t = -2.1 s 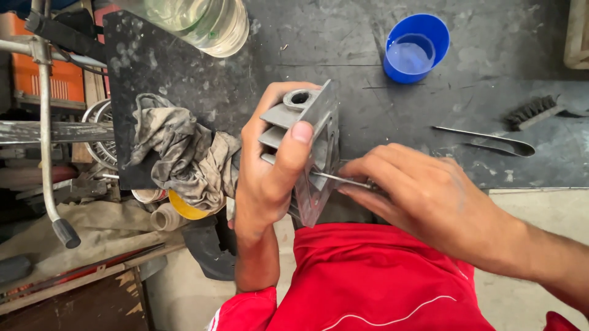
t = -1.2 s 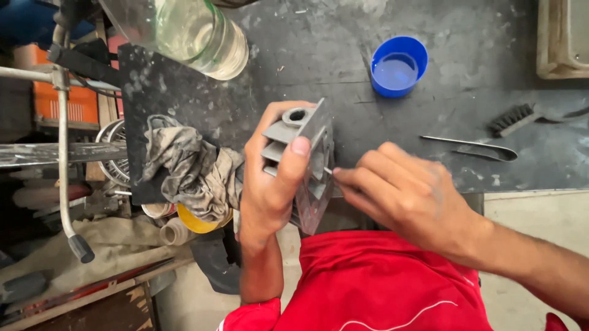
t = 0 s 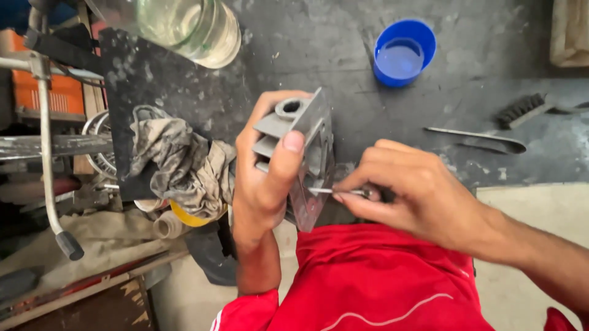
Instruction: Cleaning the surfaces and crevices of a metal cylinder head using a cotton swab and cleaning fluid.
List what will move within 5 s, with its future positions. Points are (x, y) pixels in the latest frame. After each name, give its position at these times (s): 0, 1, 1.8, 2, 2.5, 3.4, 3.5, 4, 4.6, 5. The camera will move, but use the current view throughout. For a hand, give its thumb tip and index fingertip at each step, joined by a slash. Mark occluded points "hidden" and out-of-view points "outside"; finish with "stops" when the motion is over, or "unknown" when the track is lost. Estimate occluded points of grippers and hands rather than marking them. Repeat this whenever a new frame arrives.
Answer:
cotton swab: (339, 191) (340, 191) (347, 174) (347, 180) (345, 176) (352, 177) (349, 177) (347, 185) stops
left hand: (296, 135)/(310, 104) (300, 135)/(312, 110) (298, 134)/(311, 110) (299, 134)/(312, 110) (311, 134)/(317, 111) (324, 134)/(326, 113) stops
right hand: (338, 201)/(338, 193) (336, 200)/(342, 203) (341, 182)/(347, 177) (339, 187)/(345, 180) (343, 182)/(348, 176) (356, 186)/(370, 182) (343, 186)/(358, 180) (352, 190)/(365, 193) (339, 182)/(355, 196) (341, 180)/(358, 196)

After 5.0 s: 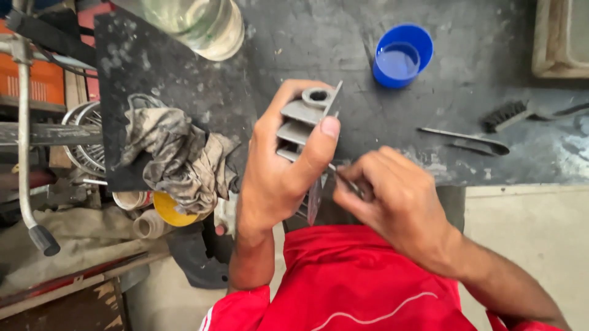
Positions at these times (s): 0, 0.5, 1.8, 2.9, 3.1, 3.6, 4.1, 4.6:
finned metal cylinder head: (311, 145) (307, 146) (302, 150) (304, 149) (304, 147) (307, 146) (300, 151) (303, 150)
cotton swab: (344, 179) (355, 180) (345, 177) (351, 183) (344, 184) (347, 189) (362, 204) (342, 207)
left hand: (334, 122)/(330, 105) (328, 123)/(326, 106) (320, 121)/(321, 105) (320, 121)/(325, 104) (319, 119)/(326, 103) (321, 118)/(327, 102) (300, 120)/(316, 100) (315, 120)/(322, 104)
right hand: (340, 174)/(357, 189) (352, 183)/(367, 198) (340, 178)/(359, 193) (348, 185)/(368, 199) (335, 187)/(355, 200) (342, 192)/(359, 205) (361, 208)/(368, 215) (336, 209)/(350, 214)

